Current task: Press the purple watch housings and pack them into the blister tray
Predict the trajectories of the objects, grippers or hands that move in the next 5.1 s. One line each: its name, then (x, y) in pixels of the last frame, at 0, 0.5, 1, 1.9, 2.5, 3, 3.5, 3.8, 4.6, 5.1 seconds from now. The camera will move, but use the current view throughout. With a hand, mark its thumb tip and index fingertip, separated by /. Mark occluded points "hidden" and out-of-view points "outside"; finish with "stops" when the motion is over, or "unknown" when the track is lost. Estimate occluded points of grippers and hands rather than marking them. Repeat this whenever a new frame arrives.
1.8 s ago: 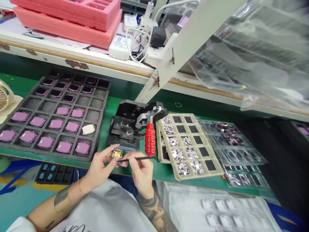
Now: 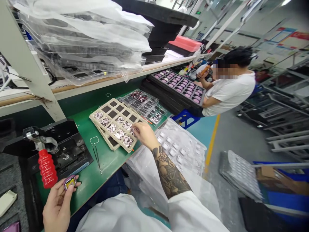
purple watch housing: (70, 183) (79, 183) (65, 201) (64, 191) (78, 182) (75, 181) (72, 181) (84, 183) (61, 187) (69, 185)
purple watch back cover: hidden hidden hidden hidden (179, 172) (180, 171) (180, 168) (142, 156) (44, 195) hidden
left hand: (74, 184)/(69, 179) (82, 183)/(84, 180) (59, 203)/(71, 199) (66, 187)/(72, 192) (83, 181)/(77, 176) unknown
right hand: (135, 129)/(132, 128) (112, 143)/(111, 141) (67, 188)/(62, 191) (67, 197)/(56, 188) (138, 156)/(135, 149) (181, 173)/(181, 167) (179, 169)/(179, 167) (143, 154)/(141, 147) (73, 189)/(58, 189) (72, 181)/(69, 183)

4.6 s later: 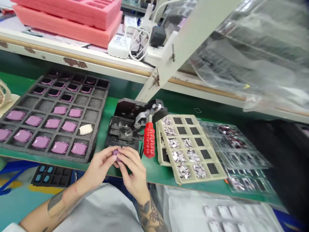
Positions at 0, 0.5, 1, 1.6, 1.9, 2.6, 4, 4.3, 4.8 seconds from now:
purple watch housing: (116, 154) (121, 158) (120, 159) (121, 162) (117, 170) (120, 145) hidden hidden hidden
purple watch housing: hidden hidden hidden hidden (123, 135) (135, 146) (24, 99) (59, 107) (59, 107)
black tweezers: (142, 150) (142, 150) (142, 150) (142, 150) (142, 150) hidden hidden hidden (147, 158)
red-handled press lever: (149, 140) (149, 140) (149, 140) (161, 148) (167, 74) (167, 74) (151, 147) (147, 140) (147, 140)
left hand: (117, 156)/(121, 149) (116, 162)/(123, 156) (117, 159)/(122, 155) (124, 168)/(122, 156) (117, 175)/(119, 167) (118, 150)/(124, 140) (45, 103)/(49, 102) (52, 104)/(57, 102) (74, 99)/(69, 95)
right hand: (121, 163)/(117, 155) (126, 158)/(122, 156) (124, 157)/(122, 157) (170, 157)/(148, 129) (153, 149)/(158, 136) (135, 152)/(135, 139) (133, 138)/(147, 133) (158, 150)/(165, 140) (151, 161)/(144, 154)

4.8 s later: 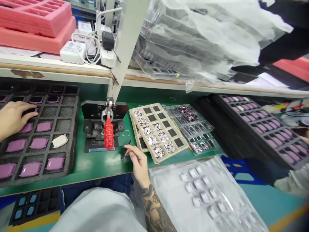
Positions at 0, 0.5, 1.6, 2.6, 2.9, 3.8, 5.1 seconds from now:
purple watch housing: (31, 111) (66, 152) (96, 154) (101, 155) (99, 155) (108, 165) (117, 171)
black tweezers: (126, 150) (139, 155) (129, 156) (119, 148) stops
left hand: (40, 111)/(35, 109) (72, 151)/(69, 137) (99, 154)/(100, 144) (102, 156)/(100, 153) (100, 156)/(98, 154) (111, 166)/(114, 167) (119, 169)/(117, 168)
right hand: (129, 151)/(123, 147) (132, 153)/(132, 151) (123, 155)/(122, 152) (145, 126)/(141, 122) (144, 117)/(143, 118) (110, 152)/(105, 152) (115, 188)/(120, 165)

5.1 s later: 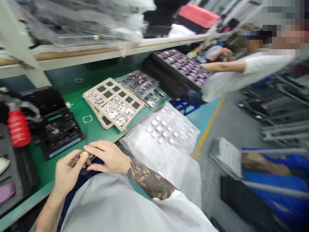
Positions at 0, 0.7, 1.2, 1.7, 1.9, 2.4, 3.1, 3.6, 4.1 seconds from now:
purple watch housing: hidden hidden hidden hidden hidden hidden hidden (63, 133) (76, 131)
purple watch housing: (85, 156) (78, 149) (88, 163) (62, 152) (67, 150) (70, 151) (73, 163) (72, 160) (63, 146)
red-handled press lever: (19, 128) (19, 128) (19, 128) (19, 128) (19, 128) (19, 128) outside (31, 126) (31, 126)
purple watch back cover: hidden (167, 141) (90, 146) (73, 142) (67, 148) hidden hidden hidden hidden
left hand: (88, 153)/(88, 153) (83, 149)/(72, 141) (90, 162)/(93, 155) (61, 155)/(64, 143) (65, 151)/(70, 141) (68, 156)/(71, 147) (78, 168)/(75, 159) (75, 166)/(72, 154) (66, 150)/(63, 138)
right hand: (88, 170)/(85, 149) (169, 142)/(167, 139) (92, 145)/(89, 142) (76, 147)/(69, 139) (74, 153)/(60, 149) (72, 146)/(71, 147) outside (71, 138)/(61, 134) (80, 134)/(71, 127)

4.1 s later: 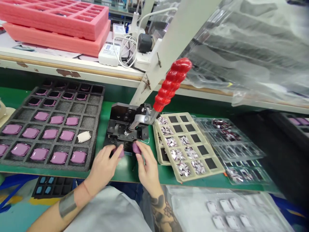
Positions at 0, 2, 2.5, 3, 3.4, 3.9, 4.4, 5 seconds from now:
purple watch housing: (137, 148) hidden hidden hidden hidden (25, 113) stops
purple watch housing: (49, 102) (49, 102) hidden hidden hidden (123, 158) (123, 158) (115, 152)
black tweezers: (137, 155) (137, 155) (140, 150) (154, 166) (162, 170) (152, 172) (145, 167) (178, 180)
left hand: (119, 157)/(123, 146) (31, 112)/(32, 107) unknown
right hand: (138, 153)/(135, 142) (147, 157)/(148, 141) (136, 160)/(135, 156) (150, 164)/(148, 158) (157, 168)/(154, 164) (140, 166)/(138, 161) (141, 167)/(136, 163) (176, 170)/(169, 174)

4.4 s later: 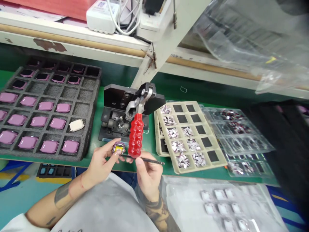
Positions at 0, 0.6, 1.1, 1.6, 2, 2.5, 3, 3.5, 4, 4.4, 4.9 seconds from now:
purple watch housing: (119, 149) (110, 142) (112, 148) (115, 148) (115, 147) (124, 154) (115, 163) (115, 155) (117, 162) (140, 183) (136, 160)
black tweezers: (142, 159) (178, 176) (140, 147) stops
left hand: (121, 152)/(122, 142) (114, 143)/(114, 136) (116, 151)/(113, 142) (117, 151)/(115, 145) (118, 152)/(116, 145) (125, 157)/(128, 156) (113, 162)/(118, 166) (118, 157)/(120, 156) (122, 164)/(121, 158) (147, 192)/(141, 177) (148, 177)/(140, 156)
right hand: (137, 159)/(133, 155) (177, 166)/(169, 169) (163, 150)/(158, 142) (187, 145)/(183, 146) (181, 148)/(178, 147) (146, 151)/(147, 154) (119, 163)/(116, 160) (124, 152)/(121, 153) (115, 180)/(126, 161) (151, 211)/(158, 192) outside

